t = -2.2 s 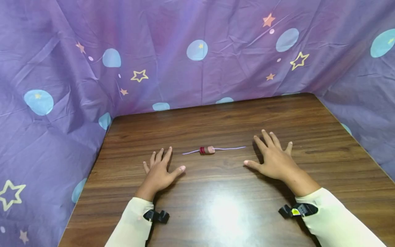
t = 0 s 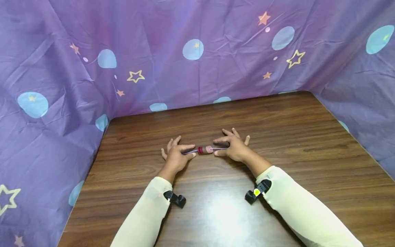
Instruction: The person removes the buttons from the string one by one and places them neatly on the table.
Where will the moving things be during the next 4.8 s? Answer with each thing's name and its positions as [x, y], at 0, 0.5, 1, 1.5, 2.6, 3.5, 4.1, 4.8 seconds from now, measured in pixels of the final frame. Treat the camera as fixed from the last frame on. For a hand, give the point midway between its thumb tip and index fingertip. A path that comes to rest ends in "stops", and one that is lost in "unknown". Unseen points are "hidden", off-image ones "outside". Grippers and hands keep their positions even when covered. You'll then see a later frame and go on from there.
purple string threaded with buttons: [208, 150] [207, 150] [208, 149] [207, 150] [212, 146] [213, 146] [217, 146] [221, 146]
dark red button: [199, 150] [199, 150] [199, 151] [199, 151] [203, 148] [204, 147] [209, 147] [213, 144]

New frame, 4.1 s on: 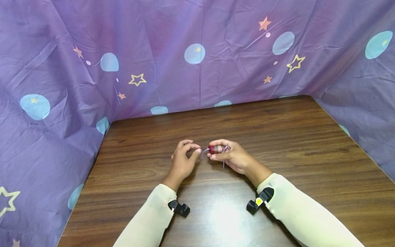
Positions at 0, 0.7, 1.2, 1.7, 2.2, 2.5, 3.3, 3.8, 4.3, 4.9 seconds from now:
left hand: [206, 148] [204, 146] [206, 146] [207, 146] [209, 148] [211, 150] [214, 152] [215, 152] [214, 151] [213, 150]

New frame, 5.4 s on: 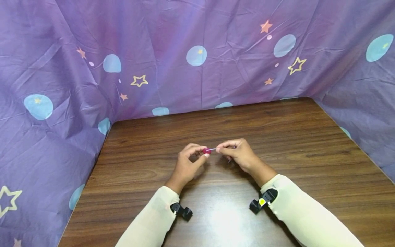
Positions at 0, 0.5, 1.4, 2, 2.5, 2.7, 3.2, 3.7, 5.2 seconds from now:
purple string threaded with buttons: [225, 150] [226, 147] [226, 147] [229, 149] [230, 146] stops
dark red button: [207, 151] [204, 150] [196, 145] [191, 144] [187, 146] [187, 146] [188, 147] [188, 149] [189, 150]
left hand: [213, 151] [211, 150] [202, 145] [197, 144] [194, 146] [194, 146] [194, 147] [195, 148] [196, 150]
right hand: [222, 149] [224, 146] [225, 145] [226, 147] [229, 147] [228, 146] stops

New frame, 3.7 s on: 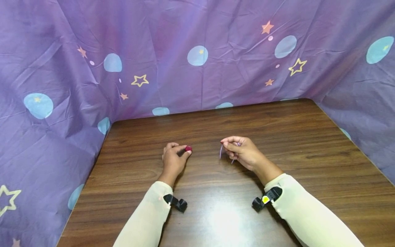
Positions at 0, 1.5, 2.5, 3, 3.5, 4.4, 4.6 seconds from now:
left hand: [195, 148] [196, 150] [196, 150] [196, 148] [198, 146] [209, 146] [210, 146]

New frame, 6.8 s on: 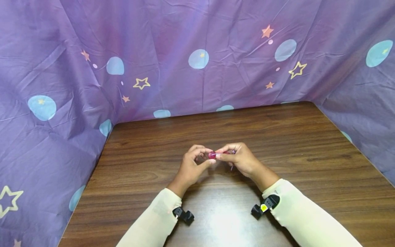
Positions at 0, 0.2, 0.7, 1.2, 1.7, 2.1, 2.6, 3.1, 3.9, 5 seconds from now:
dark red button: [212, 156] [212, 156] [211, 155] [208, 154] [205, 152] stops
left hand: [219, 155] [219, 155] [218, 155] [216, 153] [212, 152] stops

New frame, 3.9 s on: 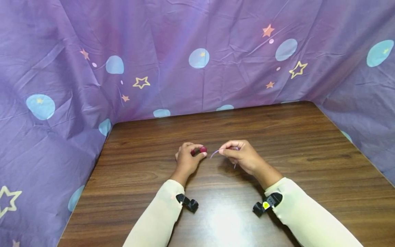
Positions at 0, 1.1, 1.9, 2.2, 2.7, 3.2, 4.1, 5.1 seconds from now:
purple string threaded with buttons: [229, 150] [225, 155] [231, 147] [239, 146] [245, 147] [246, 147] [245, 150] [244, 150]
left hand: [210, 149] [211, 151] [211, 150] [211, 151] [211, 151] [211, 151] [209, 146] [228, 149]
right hand: [225, 151] [222, 155] [231, 146] [239, 145] [245, 145] [245, 145] [243, 150] [242, 149]

